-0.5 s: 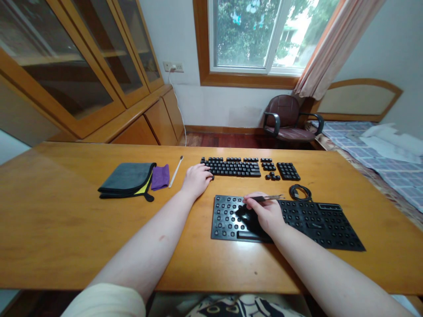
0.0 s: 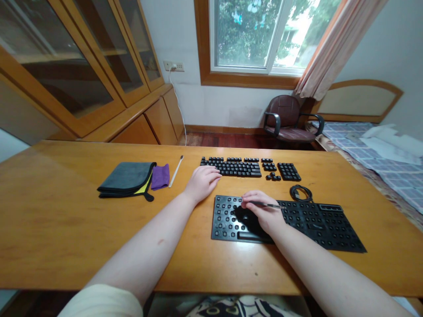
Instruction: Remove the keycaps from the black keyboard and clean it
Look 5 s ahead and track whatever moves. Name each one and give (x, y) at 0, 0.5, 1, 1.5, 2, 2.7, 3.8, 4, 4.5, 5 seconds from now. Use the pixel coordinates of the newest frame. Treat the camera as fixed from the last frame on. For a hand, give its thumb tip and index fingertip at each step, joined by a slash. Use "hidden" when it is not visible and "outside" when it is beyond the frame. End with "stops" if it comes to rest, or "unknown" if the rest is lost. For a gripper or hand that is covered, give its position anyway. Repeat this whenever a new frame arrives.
wire keycap puller: (258, 204) (262, 195) (262, 195) (263, 194) (247, 207) (239, 222) (251, 212) (260, 203) (279, 187) (279, 187)
black spacebar keycap: (252, 236) (252, 236) (252, 236) (252, 236) (252, 236) (252, 236) (252, 236) (252, 236) (260, 234) (257, 228)
left hand: (219, 179)/(222, 178) (234, 202)/(241, 198) (235, 203)/(243, 203) (236, 204)/(243, 203) (238, 231)/(251, 198) (233, 242)/(247, 200) (245, 242)/(254, 206) (243, 241)/(256, 207) (253, 237)/(264, 233) (250, 230)/(257, 221)
right hand: (246, 205)/(243, 202) (250, 198)/(249, 198) (251, 198)/(248, 200) (253, 198)/(252, 200) (240, 215)/(241, 215) (234, 233)/(236, 233) (243, 215)/(240, 221) (252, 203)/(247, 213) (275, 185)/(268, 191) (278, 180)/(273, 188)

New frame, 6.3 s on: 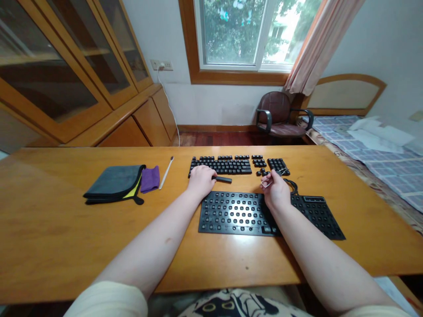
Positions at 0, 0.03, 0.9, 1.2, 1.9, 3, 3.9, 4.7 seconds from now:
black keyboard base: (270, 215) (270, 215) (270, 215) (270, 215) (270, 215) (270, 215) (270, 215) (255, 221)
wire keycap puller: (274, 176) (274, 176) (272, 176) (272, 176) (272, 176) (272, 176) (272, 177) (260, 215)
left hand: (216, 180)/(216, 178) (216, 180)/(217, 177) (230, 191)/(225, 179) (231, 190)/(224, 177) (199, 172)/(201, 171) (201, 177)/(203, 174) (202, 177)/(203, 175) (234, 245)/(239, 211)
right hand: (273, 169)/(269, 177) (273, 169)/(269, 177) (272, 169)/(269, 177) (272, 169)/(269, 177) (271, 170)/(268, 177) (273, 169)/(269, 177) (273, 168)/(269, 177) (253, 220)/(252, 226)

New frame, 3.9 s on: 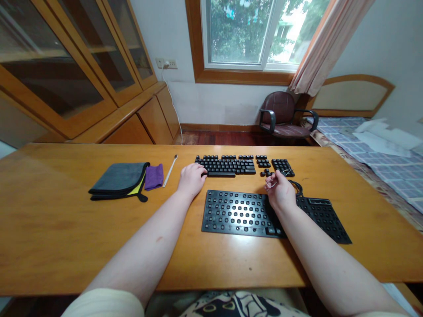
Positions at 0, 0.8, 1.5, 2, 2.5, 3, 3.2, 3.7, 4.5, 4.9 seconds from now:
black keyboard base: (274, 217) (259, 221) (253, 224) (252, 226) stops
wire keycap puller: (277, 177) (264, 216) (250, 242) (260, 229) (275, 177) (269, 173) (266, 177) (265, 175) (267, 175) (273, 173)
small black keycap: (271, 231) (271, 231) (271, 231) (246, 238) (251, 184) (250, 180) (248, 182) (248, 183) (237, 173) (242, 183)
left hand: (205, 175)/(206, 173) (237, 245)/(242, 211) (253, 253)/(249, 216) (257, 251)/(255, 219) (255, 190)/(255, 180) (253, 187)/(254, 177) (252, 187)/(255, 179) (251, 187)/(256, 181) (241, 176)/(240, 172) (240, 185)/(242, 186)
right hand: (278, 169)/(274, 177) (258, 220)/(256, 227) (247, 246)/(244, 245) (251, 234)/(245, 238) (264, 178)/(255, 181) (259, 174)/(252, 178) (257, 179)/(251, 180) (256, 178)/(250, 182) (261, 176)/(255, 178) (266, 172)/(258, 175)

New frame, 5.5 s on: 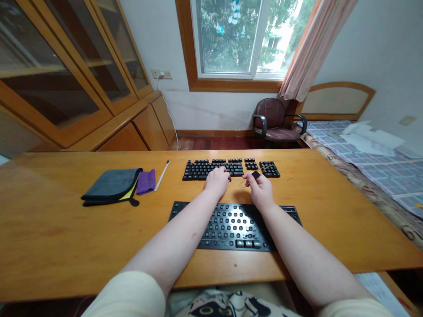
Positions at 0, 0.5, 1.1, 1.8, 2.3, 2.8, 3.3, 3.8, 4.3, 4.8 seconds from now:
black keyboard base: (235, 225) (235, 225) (235, 225) (235, 225) (235, 226) (224, 223) stops
wire keycap puller: (255, 175) (255, 175) (255, 175) (255, 175) (247, 214) (230, 230) (230, 237) (249, 202) (242, 174) (239, 178)
small black keycap: (240, 243) (240, 243) (240, 243) (240, 243) (240, 243) (240, 243) (221, 240) (232, 214) (227, 184) (222, 188)
left hand: (229, 180)/(229, 180) (228, 180)/(228, 178) (227, 179)/(226, 174) (228, 179)/(227, 177) (236, 221)/(241, 205) (224, 220)/(229, 204) (222, 220)/(228, 203) (224, 220)/(227, 200) (234, 189)/(229, 181) (232, 191)/(231, 183)
right hand: (249, 175)/(244, 177) (249, 175)/(243, 178) (250, 175)/(244, 178) (249, 175)/(243, 179) (241, 222)/(239, 223) (223, 241)/(226, 240) (225, 240)/(222, 244) (238, 204)/(236, 208) (233, 176)/(232, 178) (230, 182)/(229, 184)

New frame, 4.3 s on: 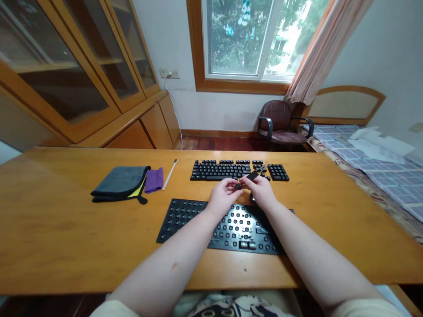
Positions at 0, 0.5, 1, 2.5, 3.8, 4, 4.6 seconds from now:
wire keycap puller: (252, 176) (249, 180) (247, 179) (249, 174) (266, 187) (251, 225) (251, 251)
small black keycap: (238, 186) (232, 189) (229, 188) (243, 177) (239, 179) stops
left hand: (243, 191)/(238, 183) (241, 193)/(239, 185) (239, 189)/(239, 184) (232, 180)/(228, 175) (235, 185)/(237, 184) (238, 188)/(240, 188) (238, 188)/(240, 188)
right hand: (242, 178)/(240, 180) (240, 184)/(237, 186) (239, 184)/(238, 187) (245, 179)/(245, 177) (260, 182)/(257, 192) (241, 230)/(245, 233) (242, 253)/(239, 258)

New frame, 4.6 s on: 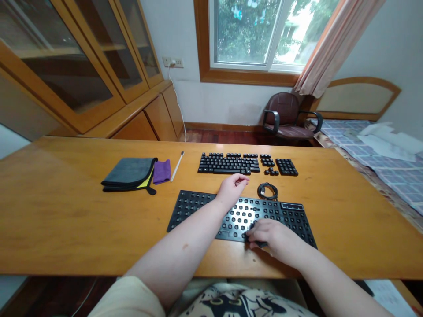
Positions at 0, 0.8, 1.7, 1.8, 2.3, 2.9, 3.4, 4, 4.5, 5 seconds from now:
wire keycap puller: (260, 243) (282, 179) (269, 187) (269, 187) (270, 185) (272, 184) (264, 187) (261, 173) stops
small black keycap: (250, 239) (261, 186) (248, 187) (247, 187) (244, 184) (244, 175) (251, 182) (254, 175) stops
left hand: (247, 182)/(249, 182) (259, 196)/(257, 180) (252, 193)/(255, 185) (252, 193)/(256, 186) (255, 188)/(254, 183) (245, 179)/(238, 176) (252, 187)/(246, 179) (243, 177)/(240, 174) stops
right hand: (252, 245)/(248, 249) (265, 180)/(264, 181) (256, 186)/(255, 188) (255, 187)/(254, 189) (255, 185)/(254, 189) (266, 184)/(260, 187) (254, 187)/(251, 182) (257, 177)/(256, 174) (256, 175)/(255, 175) (255, 173)/(254, 174)

